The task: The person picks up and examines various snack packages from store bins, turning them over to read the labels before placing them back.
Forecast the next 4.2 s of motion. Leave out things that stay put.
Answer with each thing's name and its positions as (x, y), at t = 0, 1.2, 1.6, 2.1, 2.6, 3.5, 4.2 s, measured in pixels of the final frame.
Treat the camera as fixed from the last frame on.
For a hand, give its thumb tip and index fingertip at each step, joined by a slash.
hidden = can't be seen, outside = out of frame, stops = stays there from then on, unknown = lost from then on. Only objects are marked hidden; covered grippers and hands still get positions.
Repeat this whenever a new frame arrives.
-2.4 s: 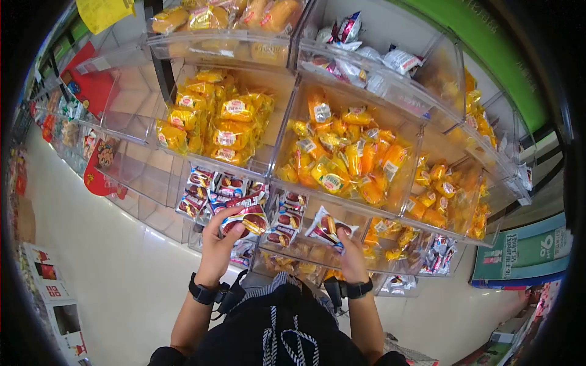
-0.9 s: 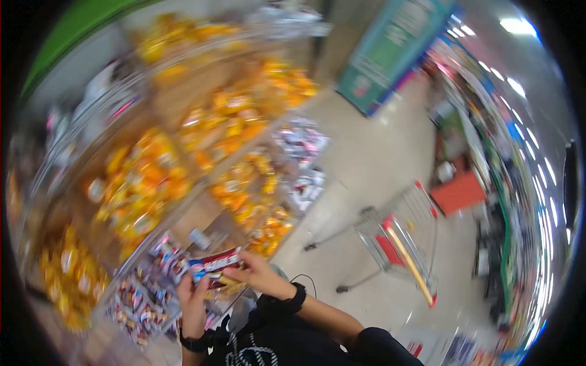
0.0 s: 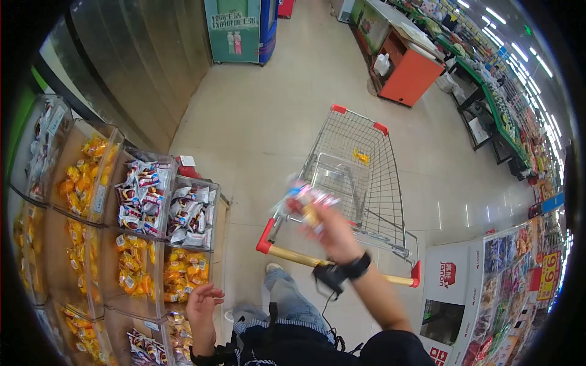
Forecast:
maroon and white chocolate pie packet: hidden hidden hidden (39, 294) hidden hidden outside
left hand: (212, 296)/(210, 284) outside outside outside outside unknown

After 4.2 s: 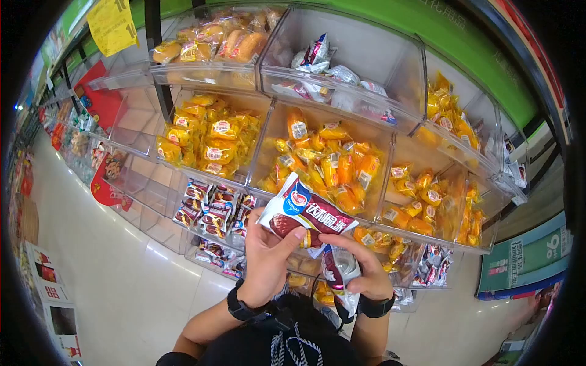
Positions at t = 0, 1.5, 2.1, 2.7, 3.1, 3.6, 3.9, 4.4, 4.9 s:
maroon and white chocolate pie packet: (306, 216) (314, 236) (310, 234) (278, 240) (281, 237) (288, 262) (300, 235) (301, 242) (301, 245)
maroon and white chocolate pie packet: (341, 274) (354, 275) (359, 274) (319, 286) (331, 293) (327, 292) (322, 286) (324, 293) (324, 296)
left hand: (302, 229)/(284, 204) (284, 224)/(298, 228) (281, 222)/(293, 225) (289, 243)/(289, 223) (282, 236)/(287, 218) (298, 257)/(299, 238) (279, 234)/(275, 217) (279, 240)/(281, 233) (266, 236)/(278, 234)
right hand: (347, 292)/(324, 242) (359, 284)/(338, 251) (378, 281)/(340, 253) (316, 302)/(311, 268) (325, 306)/(315, 276) (314, 265)/(305, 266) (323, 254)/(311, 252) (326, 261)/(312, 258) (329, 265)/(315, 261)

